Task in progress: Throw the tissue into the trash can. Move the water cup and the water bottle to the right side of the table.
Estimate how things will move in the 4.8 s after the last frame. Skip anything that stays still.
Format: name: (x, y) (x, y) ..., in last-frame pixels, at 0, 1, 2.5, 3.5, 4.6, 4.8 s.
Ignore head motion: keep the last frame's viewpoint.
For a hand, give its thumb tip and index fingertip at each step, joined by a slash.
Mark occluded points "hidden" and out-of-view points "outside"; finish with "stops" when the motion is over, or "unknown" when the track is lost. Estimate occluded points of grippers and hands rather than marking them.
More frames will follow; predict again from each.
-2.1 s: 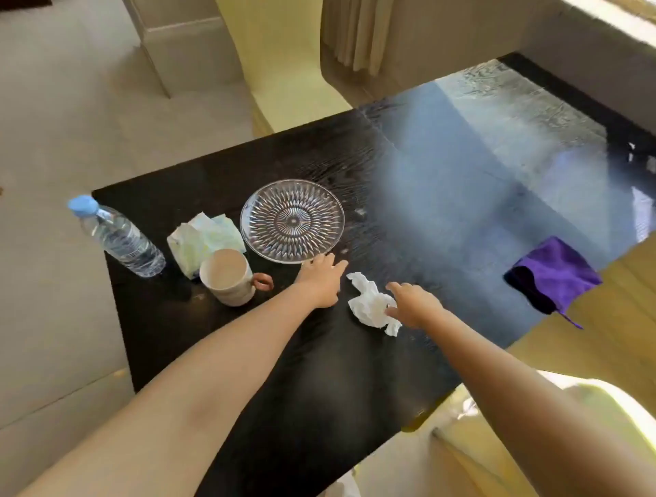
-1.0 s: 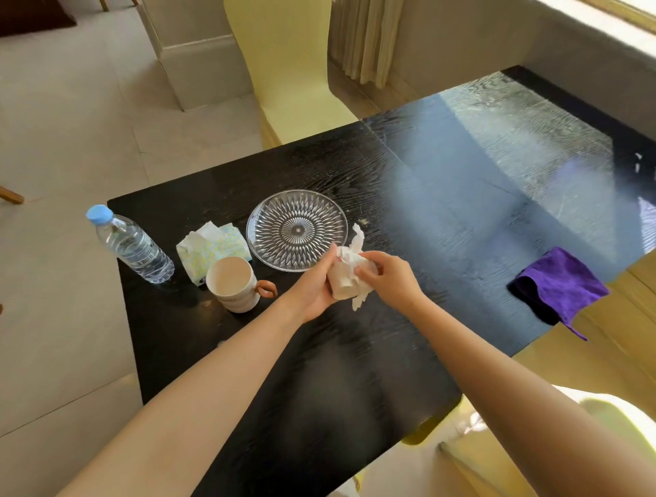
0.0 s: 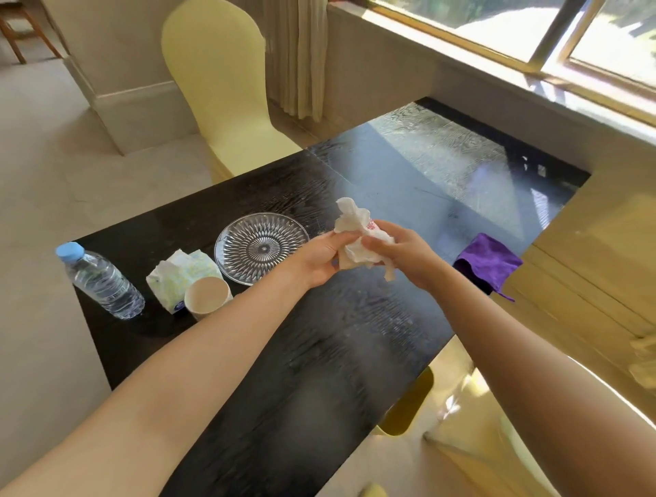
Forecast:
crumpled white tissue: (359, 234) (482, 384) (394, 392) (450, 410) hidden hidden
folded white tissue: (351, 256) hidden hidden (451, 436) hidden hidden
left hand: (360, 233)/(369, 231) (429, 344)/(419, 319) (418, 355)/(410, 329) (412, 348)/(393, 329) (206, 340)/(201, 326) (199, 336)/(182, 311)
right hand: (363, 240)/(356, 230) (487, 391)/(482, 377) (398, 382)/(413, 384) (459, 350)/(454, 340) (259, 301)/(267, 298) (240, 299)/(247, 285)

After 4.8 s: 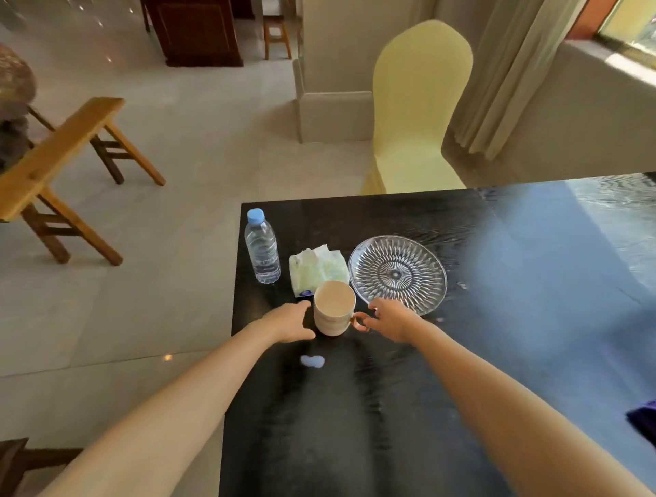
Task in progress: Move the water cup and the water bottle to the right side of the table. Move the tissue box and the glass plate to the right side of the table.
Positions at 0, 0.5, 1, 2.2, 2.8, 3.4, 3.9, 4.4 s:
beige mug with brown handle: (334, 308) (335, 304) (358, 281) outside outside outside stops
clear water bottle with blue cap: (262, 248) (262, 248) (264, 248) (598, 274) (649, 290) stops
left hand: (315, 334)/(309, 302) (303, 306)/(288, 286) (278, 236)/(255, 219) (651, 269)/(617, 237) outside outside/(647, 267) outside/(606, 267) (464, 285)/(427, 291)
right hand: (363, 318)/(372, 307) (360, 315)/(362, 327) (386, 290)/(384, 301) outside outside outside outside (529, 290)/(522, 295)

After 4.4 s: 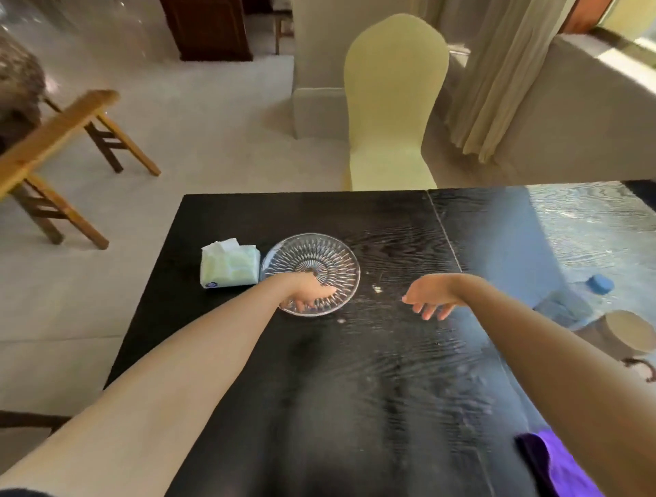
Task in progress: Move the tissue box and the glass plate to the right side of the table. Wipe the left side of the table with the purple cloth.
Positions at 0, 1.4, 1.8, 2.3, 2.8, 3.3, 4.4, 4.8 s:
pale green tissue pack: (230, 264) (243, 267) (302, 263) (448, 303) (596, 385) (650, 425) outside outside
patterned glass plate: (311, 272) (325, 272) (391, 277) (557, 353) outside outside outside outside
left hand: (338, 286)/(315, 291) (248, 283)/(252, 249) (311, 280)/(313, 243) (482, 334)/(475, 282) (622, 413)/(618, 359) outside outside (608, 442)/(626, 415)
right hand: (404, 297)/(407, 301) (362, 280)/(360, 278) (446, 294)/(441, 288) outside outside outside outside outside

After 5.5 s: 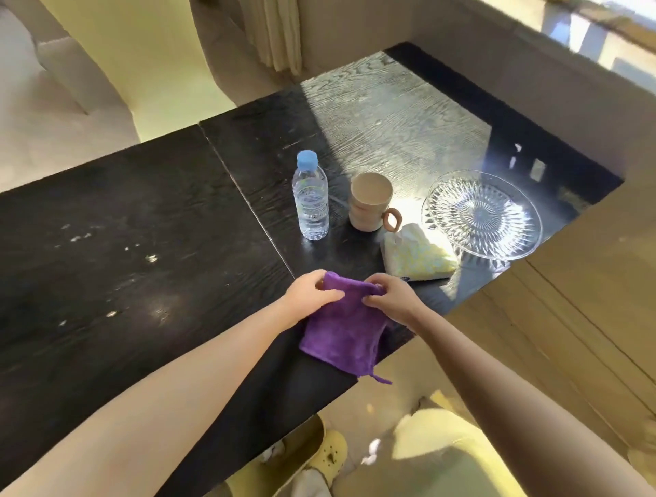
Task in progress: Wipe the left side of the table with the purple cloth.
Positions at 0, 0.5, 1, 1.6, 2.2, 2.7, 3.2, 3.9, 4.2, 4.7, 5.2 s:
purple cloth: (345, 326) (176, 309) outside outside outside outside outside outside outside outside (100, 286)
left hand: (343, 293)/(341, 285) (132, 293)/(128, 286) outside outside outside outside outside outside outside outside outside
right hand: (365, 300)/(361, 292) (185, 294)/(187, 292) outside outside outside outside outside outside outside outside (70, 300)/(78, 288)

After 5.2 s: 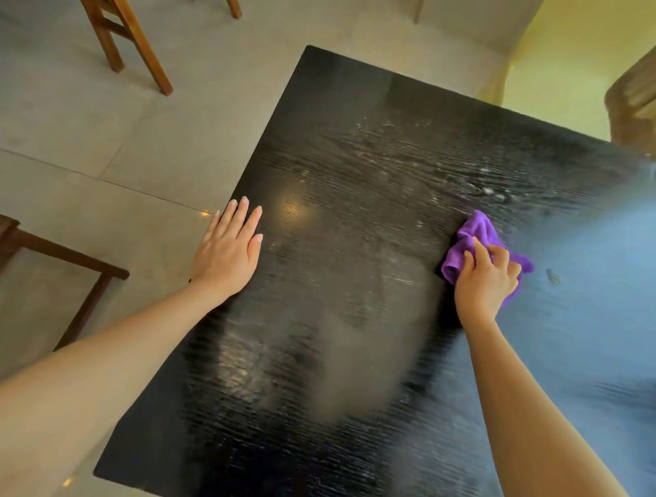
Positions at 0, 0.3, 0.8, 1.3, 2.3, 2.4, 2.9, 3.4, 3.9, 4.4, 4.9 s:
purple cloth: (482, 256) (433, 240) (333, 332) (434, 246) (353, 309) (316, 342) (282, 378) (302, 231) (283, 202) (262, 318) (220, 431)
left hand: (257, 233)/(254, 205) (258, 233)/(254, 207) (257, 235)/(255, 208) (257, 234)/(254, 205) (258, 234)/(256, 206) (257, 234)/(255, 206) (248, 268)/(247, 234) (221, 327)/(222, 293) (221, 328)/(221, 291) (191, 395)/(193, 353) (171, 404)/(190, 344)
right hand: (469, 254)/(473, 245) (424, 229)/(429, 222) (309, 331)/(317, 315) (418, 236)/(423, 230) (335, 303)/(337, 294) (288, 340)/(290, 326) (249, 383)/(261, 352) (280, 229)/(282, 210) (263, 203)/(261, 189) (235, 326)/(240, 305) (184, 440)/(199, 403)

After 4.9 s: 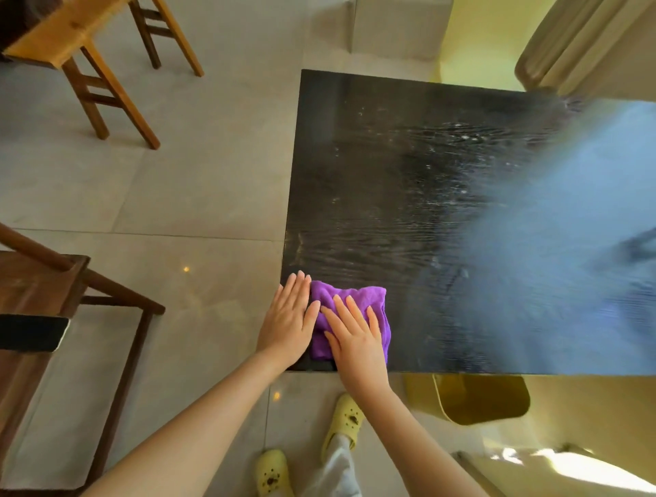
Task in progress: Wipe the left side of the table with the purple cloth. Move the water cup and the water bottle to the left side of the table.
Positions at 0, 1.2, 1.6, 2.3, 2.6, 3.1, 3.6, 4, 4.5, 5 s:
purple cloth: (348, 323) (382, 328) (413, 304) outside outside outside outside outside stops
left hand: (320, 295)/(307, 269) (369, 291)/(352, 280) (415, 270)/(413, 259) outside outside outside outside outside outside outside
right hand: (328, 332)/(323, 313) (407, 312)/(418, 283) (443, 299)/(451, 294) outside outside outside outside outside outside outside

